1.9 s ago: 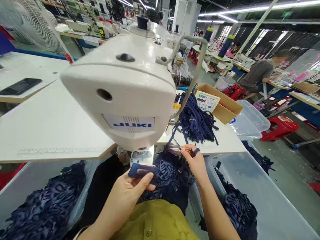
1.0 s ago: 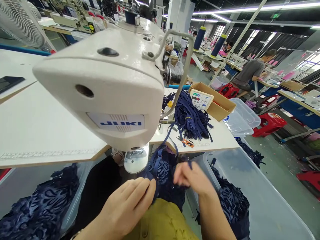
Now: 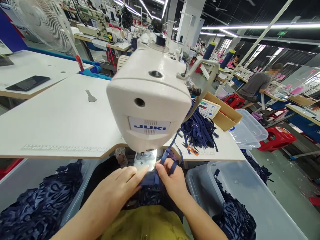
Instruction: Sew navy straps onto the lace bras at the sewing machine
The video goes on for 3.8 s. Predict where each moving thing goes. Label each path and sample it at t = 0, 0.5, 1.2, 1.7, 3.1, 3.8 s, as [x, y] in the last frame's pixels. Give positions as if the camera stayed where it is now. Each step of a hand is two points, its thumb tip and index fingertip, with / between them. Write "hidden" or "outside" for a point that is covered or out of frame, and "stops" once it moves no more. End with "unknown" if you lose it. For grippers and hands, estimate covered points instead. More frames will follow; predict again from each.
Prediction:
navy lace bra: [153, 187] [152, 182] [158, 179] [158, 178] [159, 179] [157, 183]
left hand: [142, 185]/[147, 169] [141, 184]/[154, 172] [148, 170]/[153, 159] [149, 170]/[154, 160] [147, 170]/[149, 157] [150, 171]/[154, 160]
right hand: [157, 165]/[156, 169] [157, 151]/[156, 155] [154, 144]/[148, 145] [153, 144]/[147, 144] [157, 148]/[149, 149] [152, 145]/[144, 144]

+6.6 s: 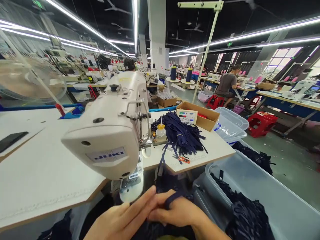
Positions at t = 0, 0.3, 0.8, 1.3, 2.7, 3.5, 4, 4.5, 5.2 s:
orange-handled thread snips: [183, 159] [183, 159] [183, 159] [183, 156] [159, 177] [173, 159] stops
navy lace bra: [162, 220] [160, 213] [152, 209] [155, 206] [156, 207] [156, 209] stops
left hand: [132, 221]/[154, 203] [131, 208]/[143, 203] [125, 207]/[135, 199] [124, 202]/[132, 196] [128, 204]/[142, 188] [115, 193]/[126, 183] [120, 190]/[127, 181] [121, 189]/[126, 180] [122, 188]/[128, 179]
right hand: [151, 216]/[152, 218] [178, 186]/[171, 193] [167, 208]/[170, 204] [186, 160]/[183, 158] [158, 180]/[166, 181] [173, 162]/[176, 159] stops

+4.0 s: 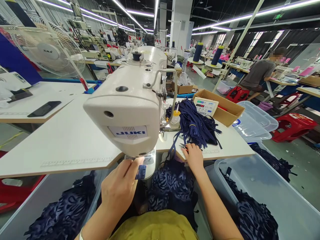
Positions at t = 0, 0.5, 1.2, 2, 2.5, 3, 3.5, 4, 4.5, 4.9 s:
navy lace bra: [167, 190] [168, 190] [168, 190] [159, 192] [151, 199] [148, 194] [147, 193] stops
left hand: [134, 165]/[141, 158] [135, 165]/[140, 158] [136, 163]/[142, 157] [134, 166]/[139, 156] [140, 189]/[149, 184] [135, 169]/[136, 168] [137, 171]/[140, 168] [136, 172]/[140, 168] [136, 172]/[140, 168] [138, 168]/[141, 161]
right hand: [183, 149]/[186, 146] [183, 149]/[186, 147] [183, 149]/[186, 145] [150, 157]/[148, 159] [153, 179]/[143, 176] [151, 163]/[150, 163] [147, 159]/[148, 159] stops

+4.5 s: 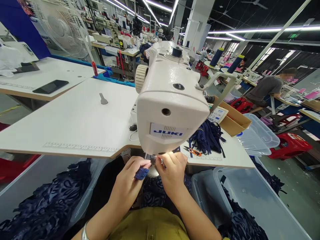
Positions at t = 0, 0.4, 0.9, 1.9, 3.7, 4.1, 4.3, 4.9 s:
navy lace bra: [154, 191] [154, 191] [154, 192] [145, 200] [165, 186] stops
left hand: [146, 168]/[150, 165] [148, 164]/[151, 157] [153, 159]/[153, 164] [134, 178]/[148, 179] [152, 180]/[162, 171] [158, 173]/[161, 163] stops
right hand: [159, 156]/[158, 160] [158, 156]/[159, 159] [159, 157]/[161, 158] [153, 216]/[138, 191] [166, 154]/[165, 155] [164, 149]/[160, 154] [162, 149]/[156, 151] [162, 148]/[155, 142]

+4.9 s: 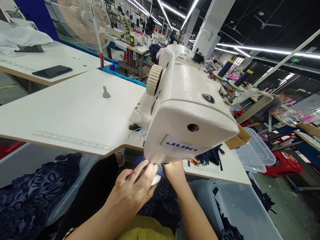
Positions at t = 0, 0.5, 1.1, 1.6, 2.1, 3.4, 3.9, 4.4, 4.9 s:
navy lace bra: [162, 196] [161, 197] [160, 197] [160, 196] [162, 199] [148, 210] [148, 210] [149, 217] [150, 213]
left hand: [156, 181]/[159, 170] [155, 181]/[160, 170] [155, 180]/[159, 168] [154, 180]/[157, 169] [154, 182]/[160, 171] [139, 198]/[143, 199] [138, 197]/[142, 197] [149, 209]/[147, 217] [149, 203]/[150, 211]

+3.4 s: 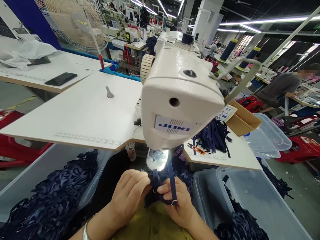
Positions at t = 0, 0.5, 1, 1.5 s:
navy lace bra: [155, 191] [155, 190] [158, 197] [158, 194]
left hand: [147, 181]/[150, 182] [146, 181]/[149, 180] [157, 190]/[156, 197] [156, 186]/[158, 192]
right hand: [167, 204]/[163, 201] [167, 199]/[163, 197] [164, 174]/[165, 178] [164, 172]/[166, 176]

